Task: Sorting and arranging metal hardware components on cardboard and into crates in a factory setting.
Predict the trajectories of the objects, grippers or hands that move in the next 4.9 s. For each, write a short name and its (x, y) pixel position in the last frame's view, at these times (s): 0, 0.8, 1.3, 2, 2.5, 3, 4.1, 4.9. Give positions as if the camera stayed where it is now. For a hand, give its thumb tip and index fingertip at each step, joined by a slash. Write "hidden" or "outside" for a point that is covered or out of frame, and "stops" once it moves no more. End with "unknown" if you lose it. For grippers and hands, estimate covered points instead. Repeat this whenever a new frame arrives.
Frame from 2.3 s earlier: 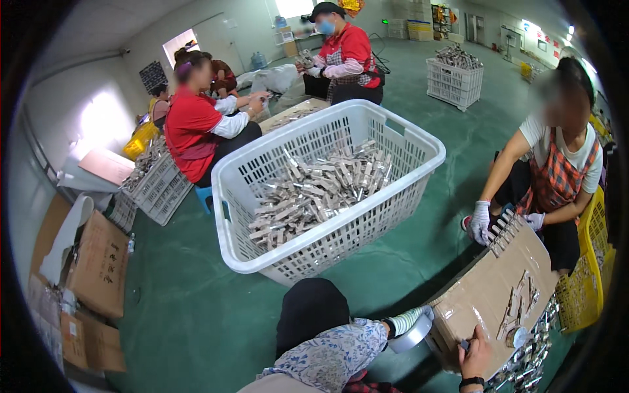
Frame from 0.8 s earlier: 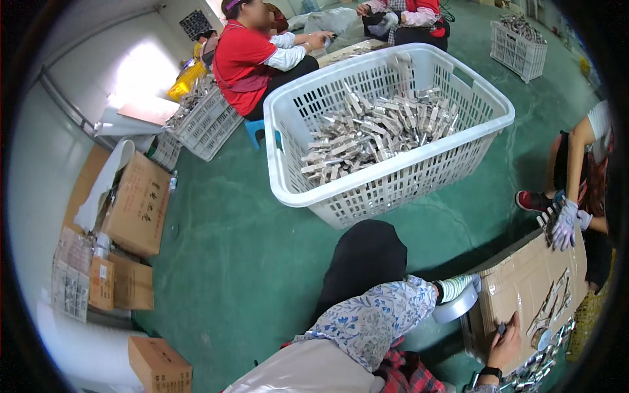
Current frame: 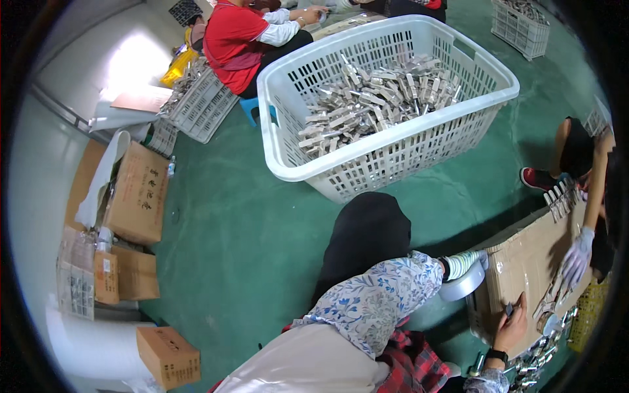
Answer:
roll of clear tape: (463, 281) (457, 275) stops
left hand: (485, 257)/(484, 270) (480, 257)/(474, 262) (473, 258)/(472, 257) stops
right hand: (511, 315)/(516, 309) (499, 314)/(508, 312) (498, 312)/(508, 309) unknown

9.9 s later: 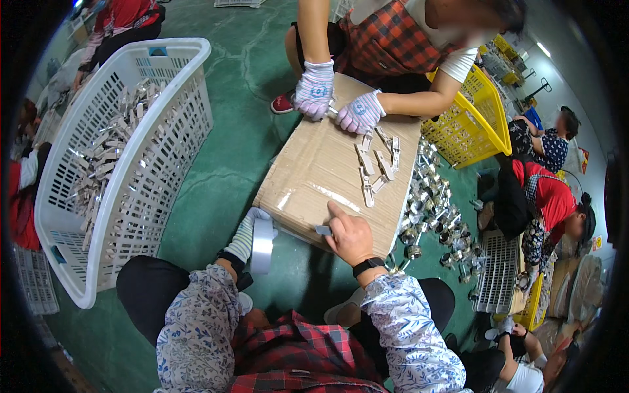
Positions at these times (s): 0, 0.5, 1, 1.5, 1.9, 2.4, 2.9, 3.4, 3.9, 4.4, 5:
roll of clear tape: (261, 244) (260, 244) (256, 245) (243, 255) (240, 255) (241, 256) (239, 253) (242, 251) (242, 253) (245, 256) (253, 229)
left hand: (265, 215)/(263, 215) (263, 214)/(262, 217) (264, 215)/(266, 213) (249, 230)/(253, 222) (253, 237)/(253, 218) (261, 246)/(263, 229) (261, 241)/(264, 229) (257, 239)/(265, 230) (257, 243)/(264, 234) (263, 242)/(269, 232) (276, 214)/(282, 209)

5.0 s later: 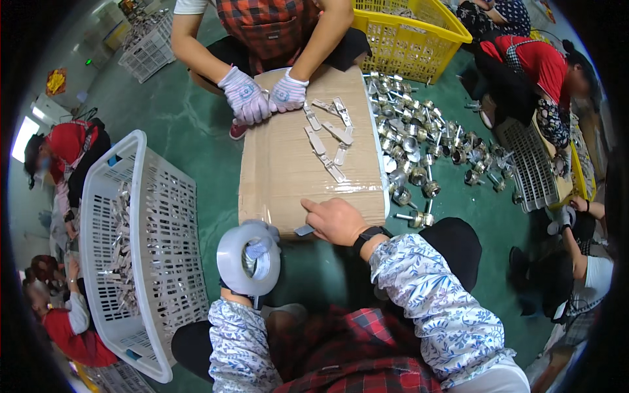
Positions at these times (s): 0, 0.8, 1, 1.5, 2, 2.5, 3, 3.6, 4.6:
roll of clear tape: (248, 259) (262, 280) (268, 281) (274, 282) (275, 283) (268, 279) (292, 285) (299, 282) (261, 217)
left hand: (259, 238)/(264, 230) (278, 268)/(279, 258) (283, 267)/(283, 255) (287, 267)/(286, 257) (284, 263)/(285, 258) (279, 263)/(281, 254) (278, 256)/(285, 256) (287, 263)/(295, 258) (266, 188)/(268, 179)
right hand: (317, 230)/(316, 220) (316, 228)/(316, 218) (316, 227)/(315, 217) (316, 227)/(315, 217) (317, 228)/(315, 219) (316, 228)/(315, 220) (303, 236)/(298, 223) (297, 244)/(300, 243) (319, 254)/(321, 253)

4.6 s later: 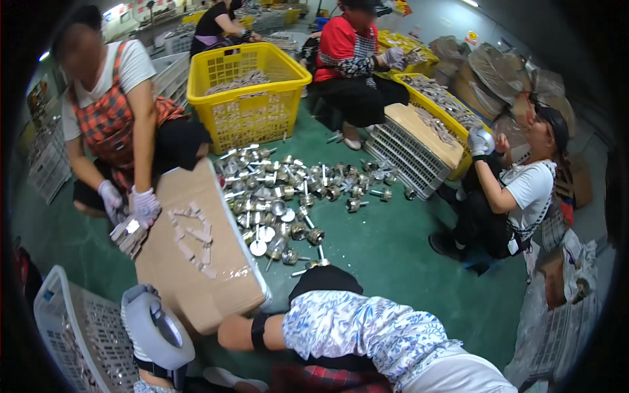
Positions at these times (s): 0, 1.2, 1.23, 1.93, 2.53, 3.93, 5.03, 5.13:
roll of clear tape: (159, 330) (150, 303) (150, 304) (148, 304) (144, 312) (154, 292) (153, 290) (152, 296)
left hand: (153, 306)/(151, 299) (138, 278)/(136, 269) (139, 277)/(137, 268) (137, 277)/(132, 267) (136, 286)/(127, 278) (153, 269)/(145, 263) (158, 269)/(151, 265) (136, 271)/(135, 263)
right hand: (229, 341)/(232, 339) (210, 320)/(211, 318) (210, 318)/(210, 316) (217, 317)/(214, 311) (232, 310)/(227, 304) (221, 323)/(224, 323) stops

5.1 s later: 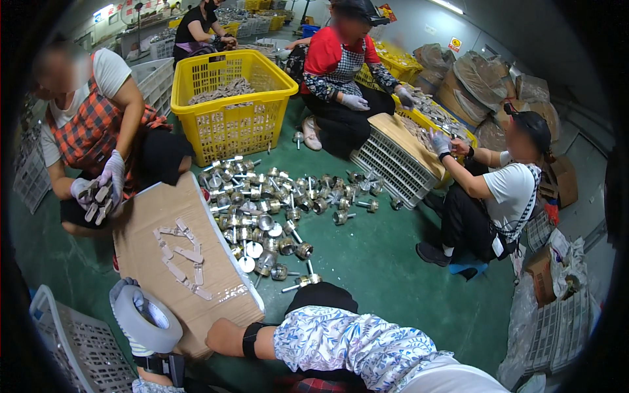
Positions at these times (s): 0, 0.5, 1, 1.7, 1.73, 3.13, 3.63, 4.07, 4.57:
left hand: (131, 292)/(128, 284) (131, 293)/(129, 282) (139, 293)/(129, 282) (136, 295)/(128, 281) (135, 295)/(128, 281) (143, 296)/(134, 281) (142, 298)/(130, 280) (130, 292)/(128, 279) (135, 293)/(128, 280)

